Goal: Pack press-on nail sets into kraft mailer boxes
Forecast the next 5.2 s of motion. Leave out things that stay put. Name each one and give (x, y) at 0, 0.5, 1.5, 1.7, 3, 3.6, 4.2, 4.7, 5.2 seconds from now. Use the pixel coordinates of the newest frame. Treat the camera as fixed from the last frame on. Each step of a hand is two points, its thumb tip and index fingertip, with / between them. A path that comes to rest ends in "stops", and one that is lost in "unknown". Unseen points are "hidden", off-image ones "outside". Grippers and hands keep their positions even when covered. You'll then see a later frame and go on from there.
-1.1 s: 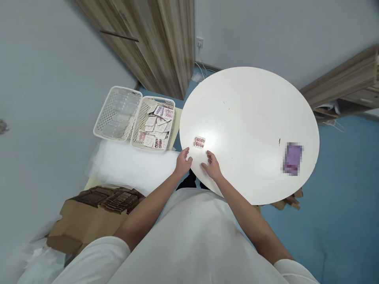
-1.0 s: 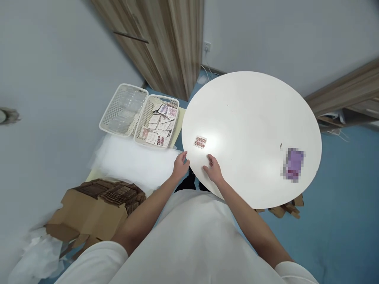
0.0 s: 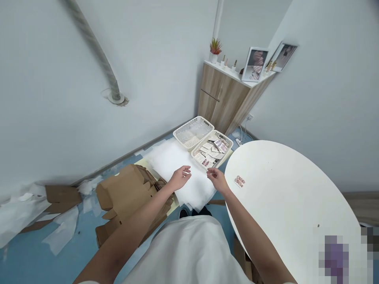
clear hinged plastic case: hidden hidden (198, 137) (197, 137) (235, 201) (284, 228) (293, 238) (294, 242) (296, 244)
left hand: (191, 174)/(191, 168) (196, 145)/(195, 141) (196, 139)/(197, 134) (196, 141)/(195, 133) (233, 204)/(231, 196) (280, 233)/(275, 217) (286, 250)/(283, 214) (287, 251)/(293, 226) (290, 254)/(293, 228)
right hand: (209, 174)/(208, 169) (205, 142)/(206, 139) (202, 138)/(201, 138) (202, 139)/(201, 138) (245, 214)/(250, 204) (277, 236)/(290, 218) (294, 253)/(303, 234) (295, 260)/(305, 241) (298, 262)/(309, 243)

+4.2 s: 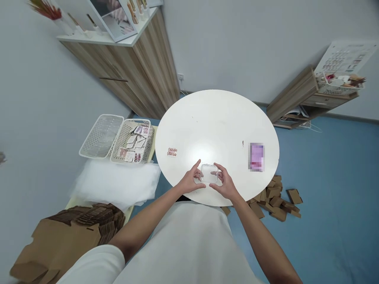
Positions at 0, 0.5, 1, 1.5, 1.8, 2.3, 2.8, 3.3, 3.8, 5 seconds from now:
clear hinged plastic case: (209, 174) (208, 177) (208, 178) (211, 176) (210, 181) (208, 172) (209, 167) (211, 161) stops
left hand: (206, 187)/(200, 160) (204, 188)/(206, 165) (203, 190)/(206, 167) (205, 188)/(206, 166) (204, 187)/(205, 181) (202, 183)/(201, 176) (201, 180)/(201, 172) (204, 175)/(204, 165) (205, 176)/(204, 166) (169, 159)/(168, 146)
right hand: (211, 185)/(216, 165) (212, 189)/(215, 170) (212, 190)/(214, 171) (214, 189)/(217, 171) (219, 177)/(216, 172) (214, 181)/(216, 175) (213, 182)/(217, 175) (214, 176)/(216, 167) (214, 178)/(216, 168) (176, 159)/(180, 148)

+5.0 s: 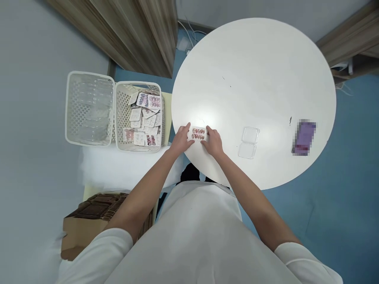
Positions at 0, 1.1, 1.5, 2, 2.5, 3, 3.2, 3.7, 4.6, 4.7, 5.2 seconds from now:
card of red press-on nails: (198, 133) (224, 144) (247, 152) (246, 150) (246, 150) (257, 162) (263, 167) (274, 173) (270, 170) (268, 170) (261, 165)
clear hinged plastic case: (249, 143) (249, 143) (249, 143) (249, 143) (248, 143) (258, 155) (265, 161) (277, 165) (270, 169) (268, 169) (261, 165)
left hand: (193, 141)/(191, 123) (216, 151)/(219, 135) (239, 159)/(243, 145) (238, 157)/(243, 143) (237, 156)/(236, 145) (252, 164)/(247, 155) (259, 170)/(253, 161) (266, 174)/(262, 165) (263, 173)/(257, 164) (260, 170)/(256, 164) (257, 172)/(251, 166)
right hand: (202, 141)/(206, 127) (226, 152)/(231, 136) (248, 161)/(253, 146) (246, 158)/(250, 143) (250, 158)/(254, 143) (266, 163)/(261, 153) (278, 160)/(266, 155) (289, 166)/(281, 156) (282, 174)/(276, 161) (276, 174)/(272, 162) (268, 171)/(265, 158)

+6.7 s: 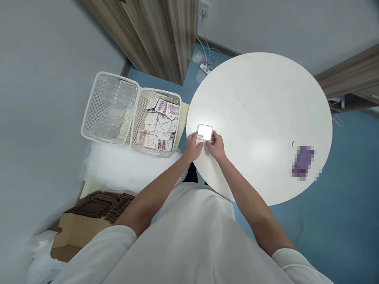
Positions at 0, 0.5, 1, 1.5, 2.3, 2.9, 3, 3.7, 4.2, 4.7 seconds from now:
white foam wrapping sheet: hidden hidden hidden hidden hidden (131, 169) (131, 169) (133, 170) (135, 184) (158, 193)
left hand: (201, 142)/(198, 131) (202, 144)/(197, 131) (204, 158)/(193, 142) (194, 181)/(191, 170) (161, 205)/(158, 196) (145, 174)/(143, 169) (144, 173)/(143, 168) (134, 176)/(139, 175) (131, 195)/(130, 187) (138, 200)/(134, 188)
right hand: (207, 142)/(210, 132) (205, 145)/(213, 131) (209, 158)/(218, 138) (217, 173)/(215, 160) (175, 199)/(172, 189) (148, 172)/(146, 158) (149, 174)/(145, 163) (140, 173)/(134, 168) (139, 189)/(117, 183) (166, 210)/(149, 203)

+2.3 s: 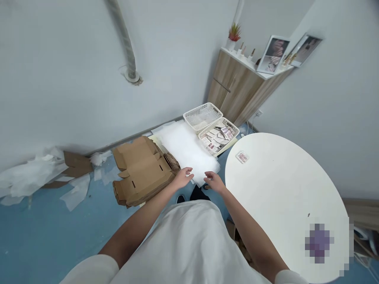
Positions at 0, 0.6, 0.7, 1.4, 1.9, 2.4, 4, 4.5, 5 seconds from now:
white foam wrapping sheet: hidden (182, 147) (182, 147) (183, 148) (189, 151) (204, 162) (272, 194) (275, 205) (286, 200)
left hand: (194, 175)/(194, 169) (192, 153)/(190, 152) (190, 153)/(189, 152) (184, 150)/(185, 153) (187, 153)/(184, 151) (193, 156)/(185, 154) (266, 200)/(260, 189) (252, 197)/(254, 188) (256, 195)/(257, 185)
right hand: (205, 179)/(204, 173) (193, 154)/(195, 147) (191, 157)/(192, 150) (191, 151)/(189, 146) (197, 152)/(190, 141) (223, 160)/(216, 151) (285, 214)/(289, 205) (289, 211)/(288, 207) (312, 185)/(313, 179)

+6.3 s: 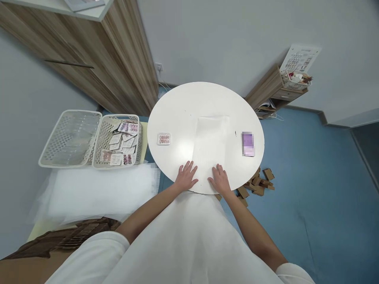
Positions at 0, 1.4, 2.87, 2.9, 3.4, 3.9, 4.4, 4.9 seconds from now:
card of red press-on nails: (164, 139) (205, 159) (209, 171) (209, 171) (209, 171) (209, 171) hidden hidden
clear hinged plastic case: (164, 139) (205, 158) (208, 170) (208, 170) (208, 170) (208, 170) (206, 171) (206, 182)
white foam wrapping sheet: (209, 152) (209, 152) (211, 154) (211, 156) (210, 157) (209, 153) (210, 153) (210, 161)
left hand: (198, 180)/(198, 168) (198, 162)/(200, 159) (194, 182)/(195, 182) (193, 182)/(195, 183) (193, 176)/(194, 177) (191, 170)/(193, 168) (201, 182)/(206, 173) (201, 189)/(204, 183)
right hand: (210, 178)/(213, 168) (208, 173)/(208, 162) (215, 185)/(214, 185) (215, 187)/(214, 186) (222, 178)/(221, 183) (219, 174)/(218, 171) (210, 181)/(211, 176) (209, 189)/(210, 184)

